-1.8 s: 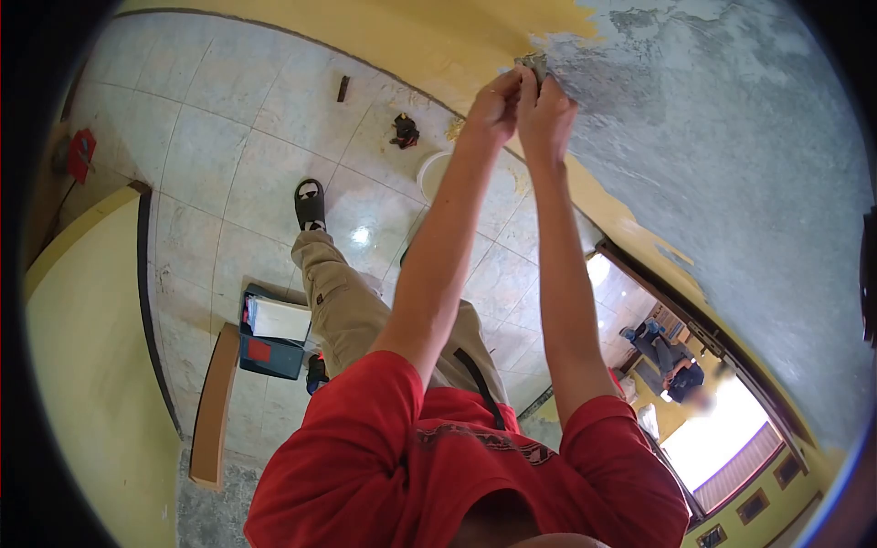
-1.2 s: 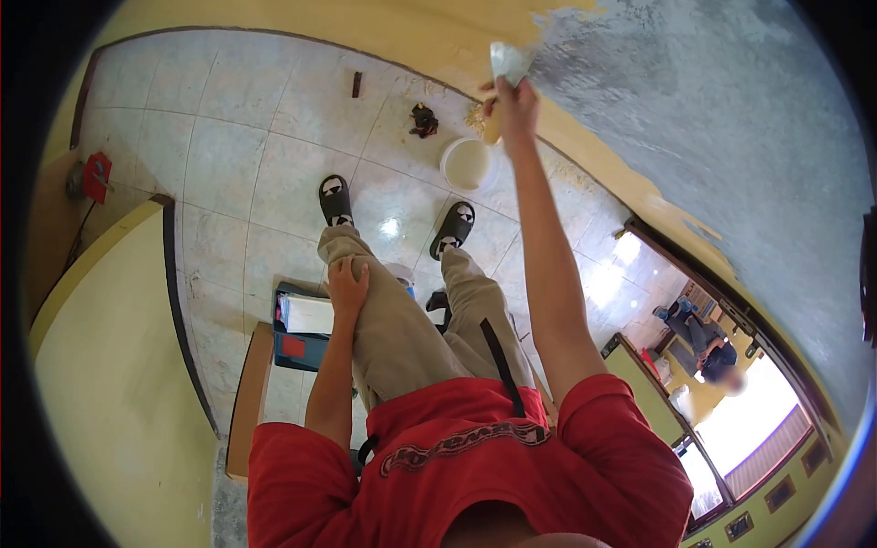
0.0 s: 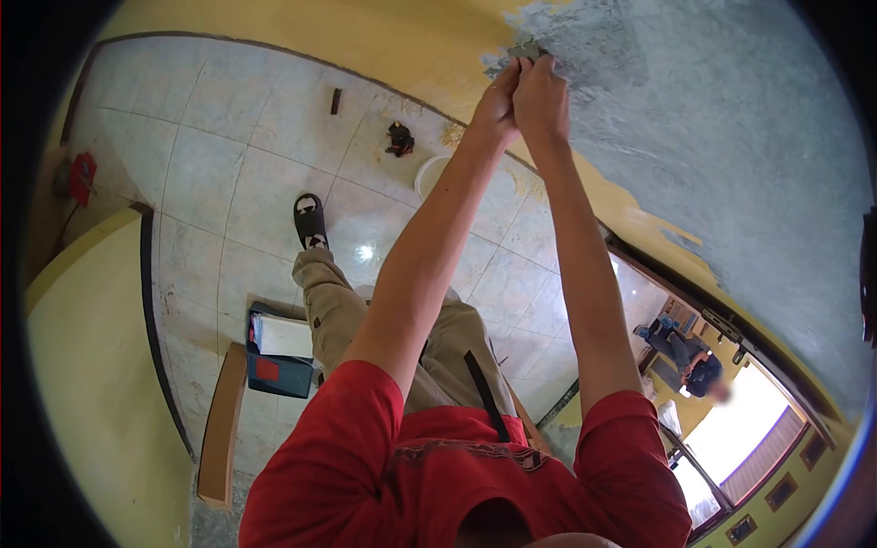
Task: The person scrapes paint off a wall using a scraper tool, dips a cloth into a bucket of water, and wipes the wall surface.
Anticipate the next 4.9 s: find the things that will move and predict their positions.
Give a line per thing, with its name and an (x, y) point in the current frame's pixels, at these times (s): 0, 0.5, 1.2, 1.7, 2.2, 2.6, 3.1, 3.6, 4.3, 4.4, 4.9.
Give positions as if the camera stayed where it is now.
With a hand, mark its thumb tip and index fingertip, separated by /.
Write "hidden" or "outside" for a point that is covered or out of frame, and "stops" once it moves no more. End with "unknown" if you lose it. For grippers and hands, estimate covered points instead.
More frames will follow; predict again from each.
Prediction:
metal scraper with wooden handle: (525, 58) (524, 54) (523, 52) (474, 121) (474, 139) (491, 283) (540, 296) (542, 312) (509, 325) (521, 291) (505, 81)
left hand: (510, 57)/(530, 59) (505, 56)/(523, 59) (495, 51)/(510, 52) (419, 95)/(426, 99) (261, 401)/(265, 398) (269, 399)/(273, 390) (312, 401)/(311, 386) (301, 378)/(304, 365) (219, 341)/(226, 331) (237, 307)/(247, 298) (488, 81)/(518, 89)
right hand: (524, 62)/(538, 74) (521, 58)/(532, 72) (513, 53)/(524, 70) (475, 98)/(470, 98) (471, 121)/(458, 130) (488, 275)/(482, 271) (540, 291)/(534, 288) (536, 308)/(536, 315) (513, 315)/(505, 315) (524, 285)/(514, 285) (504, 86)/(515, 91)

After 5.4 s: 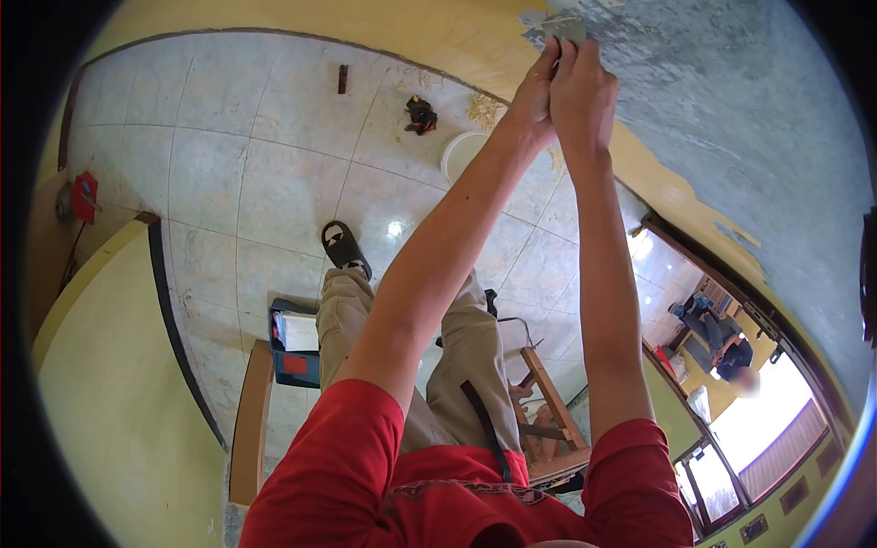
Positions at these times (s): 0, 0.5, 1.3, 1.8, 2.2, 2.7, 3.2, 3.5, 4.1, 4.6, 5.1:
metal scraper with wooden handle: (566, 36) (532, 95) (441, 119) (515, 84) (564, 37) (562, 30) (557, 26) (551, 27) (560, 20) (544, 28) (422, 114)
left hand: (546, 37)/(577, 47) (501, 89)/(516, 97) (411, 116)/(412, 119) (480, 64)/(511, 69) (534, 31)/(548, 37) (538, 21)/(547, 31) (533, 15)/(540, 26) (529, 12)/(540, 21) (530, 9)/(543, 17) (507, 14)/(516, 21) (355, 130)/(361, 129)
right hand: (561, 44)/(576, 57) (530, 97)/(536, 108) (436, 125)/(449, 124) (517, 90)/(530, 95) (561, 50)/(576, 67) (557, 43)/(574, 56) (551, 33)/(567, 53) (550, 39)/(560, 48) (550, 32)/(564, 41) (528, 31)/(543, 40) (420, 133)/(429, 117)

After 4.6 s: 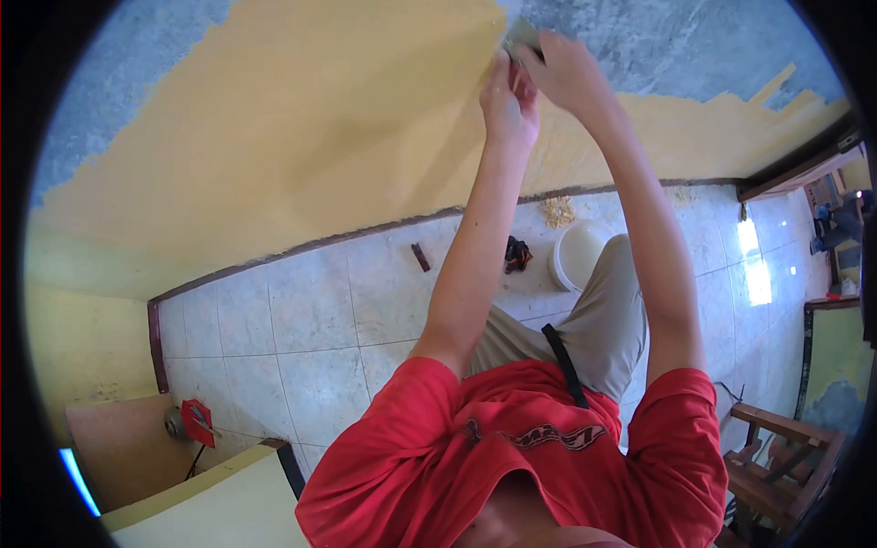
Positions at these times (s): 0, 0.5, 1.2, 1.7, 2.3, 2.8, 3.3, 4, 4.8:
metal scraper with wooden handle: (526, 44) (509, 235) (510, 236) (535, 12) (477, 274) (470, 272) (473, 278) (499, 293) hidden
dark cloth with orange patches: (517, 255) (517, 255) (517, 255) (517, 255) (517, 255) (510, 258) (541, 232) (599, 237) (602, 226)
left hand: (495, 58)/(506, 60) (457, 286)/(463, 284) (460, 282)/(466, 282) (516, 160)/(524, 167) (481, 276)/(488, 280) (477, 279)/(483, 281) (480, 281)/(486, 283) (504, 289)/(507, 292) (459, 240)/(460, 241)
right hand: (520, 53)/(536, 58) (519, 253)/(517, 235) (521, 240)/(525, 234) (537, 16)/(544, 32) (477, 259)/(478, 269) (506, 265)/(509, 249) (534, 228)/(529, 226) (588, 237)/(604, 237) (592, 225)/(600, 211)

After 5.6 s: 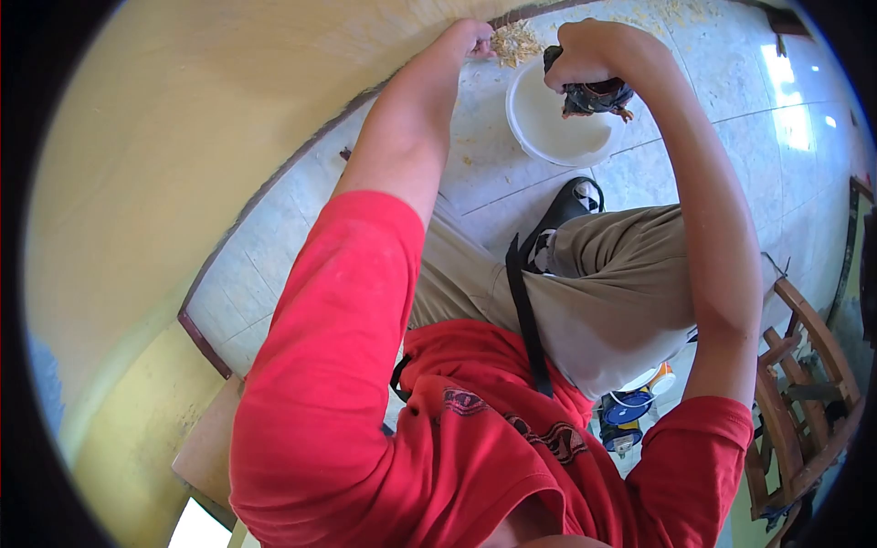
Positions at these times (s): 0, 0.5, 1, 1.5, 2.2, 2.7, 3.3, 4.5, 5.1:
metal scraper with wooden handle: (485, 48) (460, 179) (445, 75) (399, 160) (403, 164) (406, 162) (404, 165) (398, 166) (396, 164)
dark cloth with orange patches: (592, 92) (583, 94) (579, 90) (563, 115) (567, 123) (571, 115) (569, 133) hidden hidden
left hand: (488, 40)/(491, 41) (449, 175)/(450, 176) (435, 83)/(432, 79) (405, 178)/(404, 174) (406, 180)/(400, 173) (408, 180)/(402, 172) (406, 180)/(400, 172) stops
right hand: (574, 85)/(582, 61) (552, 87)/(588, 79) (556, 85)/(586, 80) (547, 112)/(558, 100) (551, 122)/(556, 114) (555, 106)/(569, 108) (558, 118)/(560, 109) unknown

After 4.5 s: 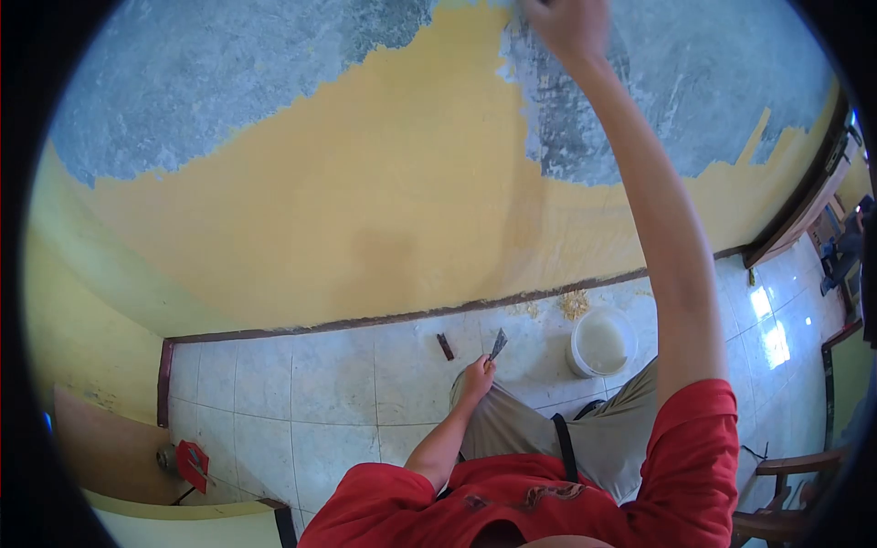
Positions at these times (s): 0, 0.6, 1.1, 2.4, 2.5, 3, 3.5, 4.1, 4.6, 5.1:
dark cloth with orange patches: hidden hidden hidden (524, 175) (587, 156) (529, 150) (493, 102) (420, 171) (570, 169) (655, 178)

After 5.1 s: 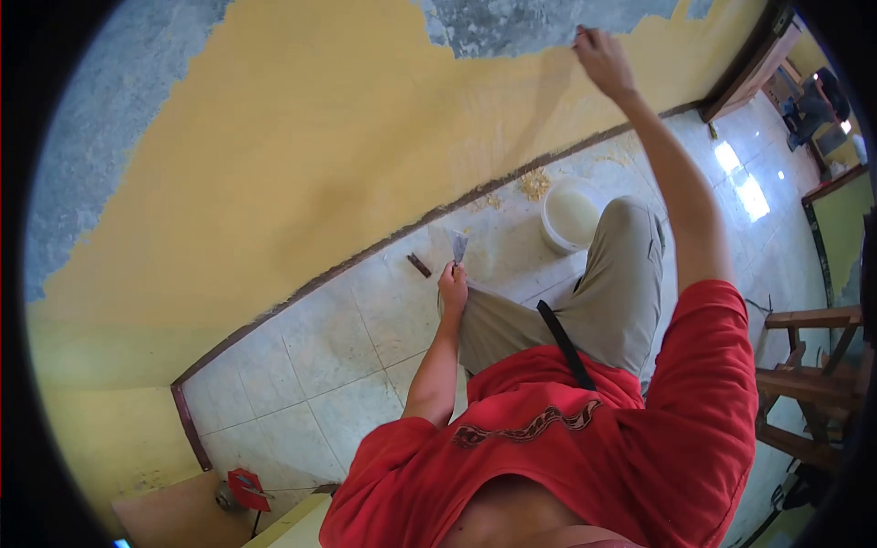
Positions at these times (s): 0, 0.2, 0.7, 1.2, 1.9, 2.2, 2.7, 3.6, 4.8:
metal scraper with wooden handle: (458, 255) (460, 254) (445, 266) (474, 239) (489, 135) outside outside outside outside
dark cloth with orange patches: (582, 33) (640, 84) (637, 187) (627, 199) hidden hidden hidden hidden hidden
left hand: (460, 264)/(457, 262) (463, 264)/(460, 262) (448, 271)/(454, 277) (482, 252)/(476, 252) (494, 151)/(492, 146) outside outside outside outside
right hand: (575, 48)/(578, 40) (628, 89)/(636, 83) (630, 175)/(640, 160) (551, 200)/(547, 204) (482, 112)/(477, 125) outside outside outside outside

